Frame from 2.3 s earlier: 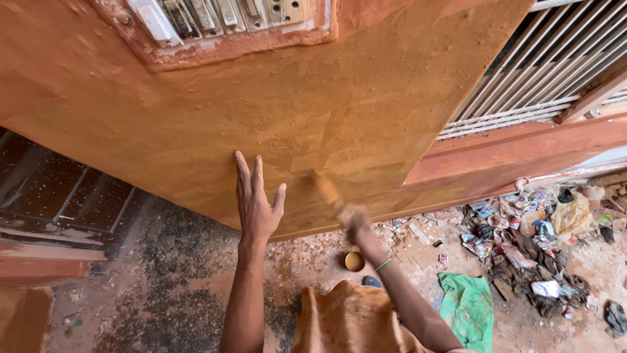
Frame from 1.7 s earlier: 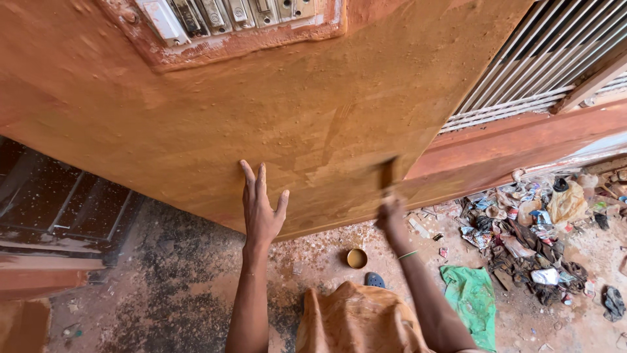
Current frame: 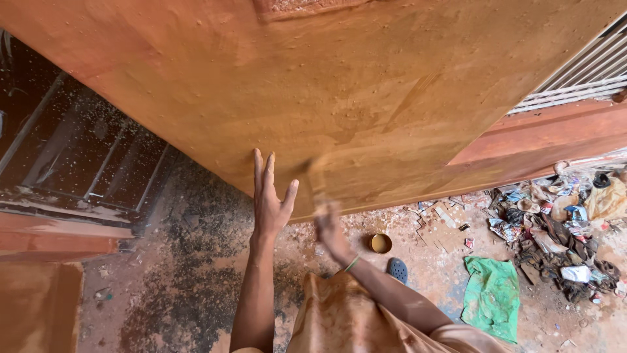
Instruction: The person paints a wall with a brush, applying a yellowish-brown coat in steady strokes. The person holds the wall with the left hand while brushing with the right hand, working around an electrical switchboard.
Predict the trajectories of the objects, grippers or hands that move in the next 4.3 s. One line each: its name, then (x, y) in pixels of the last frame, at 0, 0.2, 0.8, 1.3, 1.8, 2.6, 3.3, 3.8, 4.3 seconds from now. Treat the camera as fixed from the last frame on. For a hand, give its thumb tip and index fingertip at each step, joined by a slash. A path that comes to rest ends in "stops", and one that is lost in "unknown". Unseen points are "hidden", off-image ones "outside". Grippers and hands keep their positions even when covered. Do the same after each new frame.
flat paintbrush with wooden handle: (318, 191) (308, 190) (367, 164) (462, 151) (363, 165) (471, 128) (626, 105) (354, 162) (572, 112)
left hand: (297, 181)/(270, 153) (293, 181)/(265, 152) (296, 177)/(264, 143) (303, 165)/(272, 132) (313, 150)/(271, 125) (335, 142)/(296, 116) (331, 147)/(293, 112) (315, 148)/(280, 118) (311, 150)/(270, 117)
right hand: (324, 206)/(317, 210) (317, 210)/(312, 203) (360, 187)/(360, 183) (453, 171)/(458, 161) (378, 192)/(379, 175) (463, 158)/(464, 139) (586, 135)/(602, 120) (376, 188)/(367, 172) (549, 153)/(549, 133)

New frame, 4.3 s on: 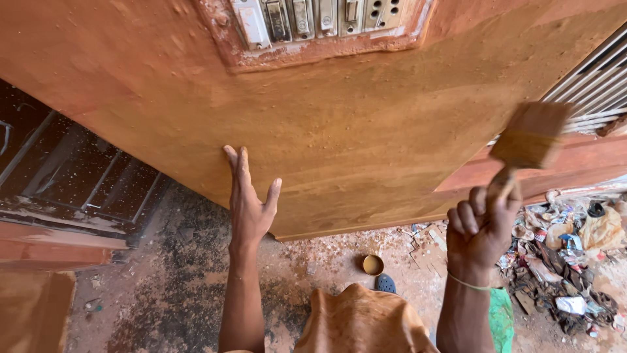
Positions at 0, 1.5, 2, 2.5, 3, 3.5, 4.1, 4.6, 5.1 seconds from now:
flat paintbrush with wooden handle: (520, 157) (324, 187) (557, 120) (459, 196) (527, 133) (457, 169) (413, 194) (467, 139) (383, 204)
left hand: (278, 179)/(237, 146) (269, 174)/(233, 144) (326, 175)/(302, 139) (343, 172)/(313, 137) (346, 172)/(315, 138) (342, 176)/(312, 143) (341, 181)/(312, 145) (337, 183)/(309, 147) (319, 189)/(291, 155)
right hand: (500, 195)/(500, 175) (345, 219)/(341, 201) (530, 175)/(549, 153) (462, 215)/(467, 205) (531, 181)/(538, 165) (465, 196)/(465, 191) (418, 217)/(423, 213) (478, 199)/(479, 177) (387, 226)/(390, 215)

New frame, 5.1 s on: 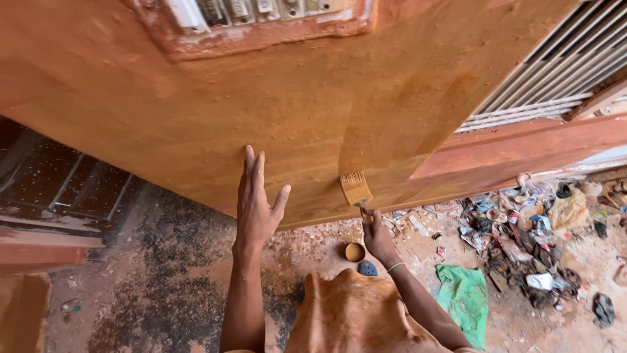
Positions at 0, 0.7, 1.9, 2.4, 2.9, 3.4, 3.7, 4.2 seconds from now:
flat paintbrush with wooden handle: (360, 198) (369, 131) (308, 190) (276, 156) (273, 206) (251, 151) (241, 185) (246, 167)
left hand: (287, 185)/(258, 152) (273, 189)/(242, 155) (246, 200)/(216, 165) (235, 200)/(206, 166) (219, 202)/(188, 170) (216, 205)/(183, 173) (208, 207)/(174, 176) (223, 207)/(191, 175)
right hand: (364, 219)/(367, 208) (376, 191)/(377, 171) (311, 217)/(316, 210) (296, 213)/(294, 191) (277, 231)/(279, 222) (267, 223)/(262, 194) (250, 220)/(247, 211) (267, 216)/(262, 195)

